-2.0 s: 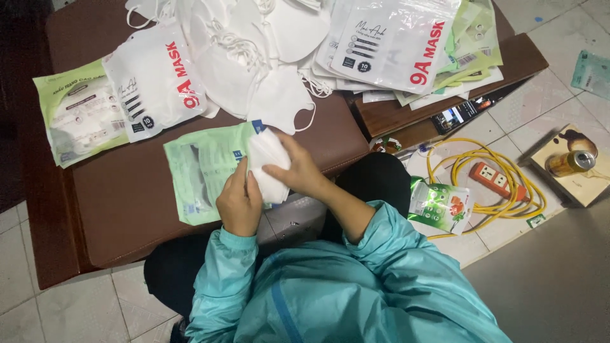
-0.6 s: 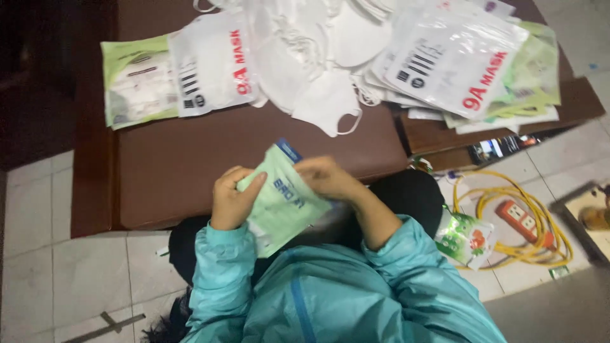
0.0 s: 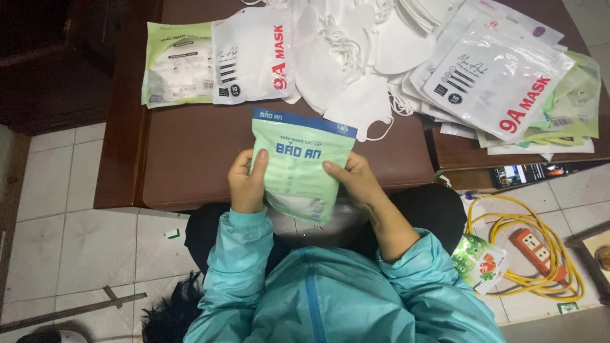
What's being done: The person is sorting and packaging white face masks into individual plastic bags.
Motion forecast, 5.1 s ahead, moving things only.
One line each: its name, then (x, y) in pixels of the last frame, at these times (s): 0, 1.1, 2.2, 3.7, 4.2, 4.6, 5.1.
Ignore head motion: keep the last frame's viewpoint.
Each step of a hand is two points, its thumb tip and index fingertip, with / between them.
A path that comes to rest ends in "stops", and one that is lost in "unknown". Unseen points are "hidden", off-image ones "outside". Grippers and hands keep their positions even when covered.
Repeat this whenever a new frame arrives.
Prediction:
green Bao An mask bag: (301, 164) (340, 117) (335, 127) (333, 128) (318, 101) (245, 36) (231, 38)
filled white 9A mask bag: (253, 55) (258, 50) (256, 53) (244, 49) (249, 82) stops
filled yellow-green mask bag: (179, 64) (179, 64) (172, 65) (155, 63) stops
left hand: (264, 150)/(268, 154) (233, 86)/(244, 97) (179, 96)/(183, 99) (268, 81)/(276, 60) (209, 70)/(176, 44) (175, 95)/(169, 84) (261, 99)/(259, 89)
right hand: (324, 163)/(324, 161) (353, 142)/(364, 133) (347, 149)/(357, 139) (347, 153)/(352, 142) (342, 126)/(346, 107) (263, 36)/(278, 14) (343, 93)/(338, 60)

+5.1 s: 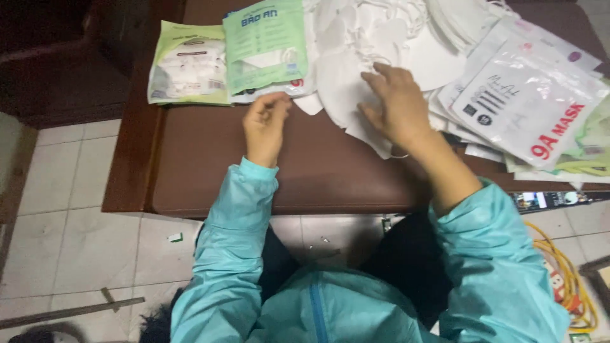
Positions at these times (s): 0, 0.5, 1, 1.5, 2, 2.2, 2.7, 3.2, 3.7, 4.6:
stack of white face masks: hidden hidden hidden (318, 118) (292, 117) (303, 123) (295, 119) (297, 119) (299, 119) (299, 113)
white face mask: hidden hidden hidden hidden (344, 104) (344, 95) (360, 89) (378, 106) (377, 112) hidden
left hand: (285, 106)/(284, 96) (303, 123)/(305, 118) (308, 124)/(308, 119) (300, 123)/(293, 103) (267, 112)/(246, 79) (277, 114)/(284, 98) (275, 112)/(277, 97) (274, 107)/(279, 101) (279, 109)/(283, 102) (281, 110)/(263, 84)
right hand: (366, 107)/(365, 75) (358, 103)/(357, 84) (365, 92)/(364, 88) (333, 157)/(333, 152) (347, 125)/(339, 96) (347, 126)/(345, 84) (372, 109)/(377, 88) (381, 112)/(392, 93) (383, 109)/(394, 104) (372, 115)/(379, 85)

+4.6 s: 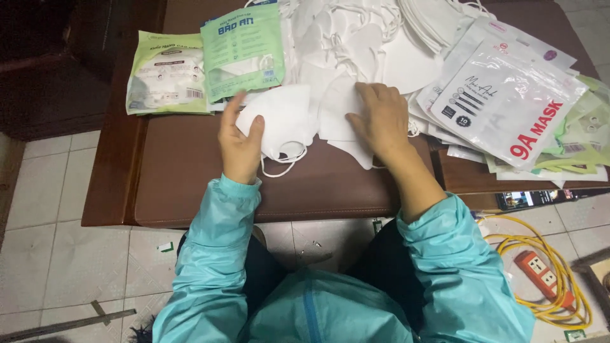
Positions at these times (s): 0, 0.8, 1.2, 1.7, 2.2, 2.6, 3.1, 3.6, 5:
stack of white face masks: (279, 118) (299, 123) (288, 120) (293, 126) (286, 124) (273, 117) (277, 117) (278, 117) (306, 153)
white face mask: (355, 150) (355, 150) (358, 135) (373, 119) hidden hidden hidden hidden hidden
small bunch of white masks: hidden hidden hidden hidden (327, 104) (326, 173) (326, 174) (326, 173) (337, 104)
left hand: (261, 116)/(241, 90) (275, 123)/(274, 110) (265, 121)/(271, 108) (273, 117)/(278, 114) (266, 122)/(258, 100) (249, 114)/(251, 102) (251, 113)/(255, 103) (252, 114)/(256, 105) (272, 117)/(296, 123)
right hand: (352, 116)/(357, 87) (334, 121)/(338, 118) (376, 128)/(385, 94) (401, 99)/(409, 91) (346, 118)/(350, 88) (343, 154)/(352, 151) (335, 166)/(335, 150) (332, 168)/(332, 142) (377, 95)/(378, 94)

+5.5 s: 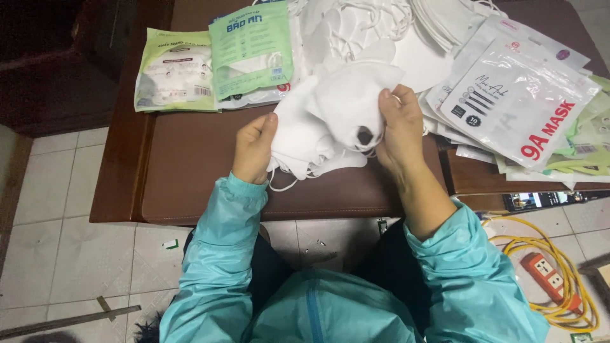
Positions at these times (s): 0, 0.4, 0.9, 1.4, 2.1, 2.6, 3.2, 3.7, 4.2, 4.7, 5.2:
stack of white face masks: (300, 133) (309, 139) (305, 143) (304, 138) (277, 106) (270, 109) (306, 133) (278, 116) (284, 128) (290, 125) (285, 123)
small bunch of white masks: (355, 100) (326, 115) (345, 103) hidden hidden hidden hidden hidden hidden hidden hidden
left hand: (271, 116)/(282, 115) (282, 119)/(294, 124) (280, 121)/(289, 127) (261, 113)/(269, 94) (259, 118)/(253, 100) (255, 121)/(268, 117) (292, 132)/(290, 112) (265, 121)/(270, 109) (277, 120)/(279, 112) (279, 127)/(277, 116) (273, 125)/(272, 114)
right hand: (389, 90)/(389, 89) (350, 107)/(352, 107) (386, 93)/(383, 96) (320, 136)/(333, 107) (333, 142)/(335, 109) (351, 140)/(352, 122) (337, 109)/(346, 87) (360, 105)/(360, 103) (368, 97)/(370, 94) (338, 116)/(344, 82) (361, 96)/(368, 82)

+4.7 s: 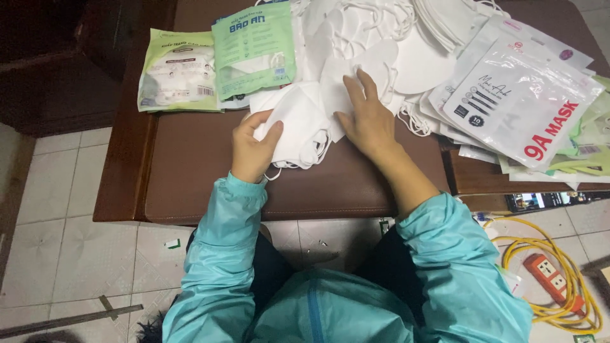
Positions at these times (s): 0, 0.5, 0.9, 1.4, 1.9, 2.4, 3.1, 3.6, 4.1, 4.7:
stack of white face masks: (293, 124) (287, 121) (311, 136) (318, 137) (312, 135) (318, 125) (325, 130) (321, 129) (323, 130) (314, 130)
left hand: (281, 125)/(279, 115) (276, 123)/(275, 112) (303, 135)/(298, 123) (287, 127)/(291, 111) (260, 103)/(294, 109) (260, 111)/(296, 99) (310, 151)/(298, 98) (316, 148)/(303, 102) (324, 152)/(307, 103) (305, 125)/(292, 107)
right hand: (340, 115)/(347, 80) (363, 95)/(371, 81) (320, 136)/(332, 106) (330, 128)/(360, 65) (335, 145)/(333, 122) (327, 138)/(336, 98) (329, 145)/(338, 95) (323, 154)/(330, 93) (331, 150)/(338, 92) (339, 132)/(343, 113)

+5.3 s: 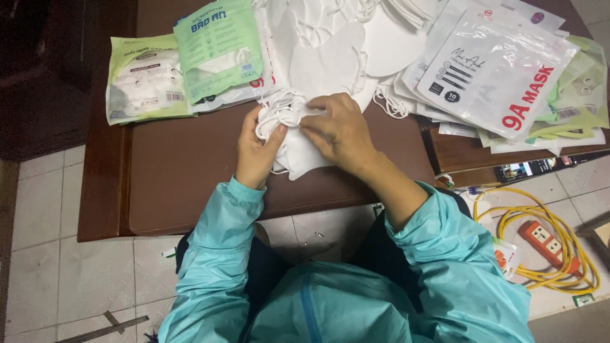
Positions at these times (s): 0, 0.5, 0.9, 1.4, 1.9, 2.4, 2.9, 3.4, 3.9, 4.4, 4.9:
stack of white face masks: (291, 129) (301, 119) (299, 122) (295, 122) (286, 120) (300, 124) (304, 130) (305, 135) (299, 121) (279, 122) (286, 131)
left hand: (285, 124)/(267, 104) (290, 137)/(267, 104) (284, 146)/(260, 98) (308, 134)/(258, 92) (286, 132)/(241, 99) (293, 149)/(277, 103) (306, 166)/(287, 116) (303, 166)/(295, 132) (301, 147)/(292, 127) (293, 143)/(274, 110) (287, 158)/(260, 89)
right hand: (305, 127)/(302, 123) (347, 89)/(355, 70) (344, 102)/(351, 58) (331, 111)/(340, 72) (323, 113)/(331, 79) (307, 144)/(311, 99) (305, 147)/(303, 94) (303, 148)/(303, 85) (294, 146)/(305, 74) (298, 140)/(307, 74) (310, 138)/(300, 91)

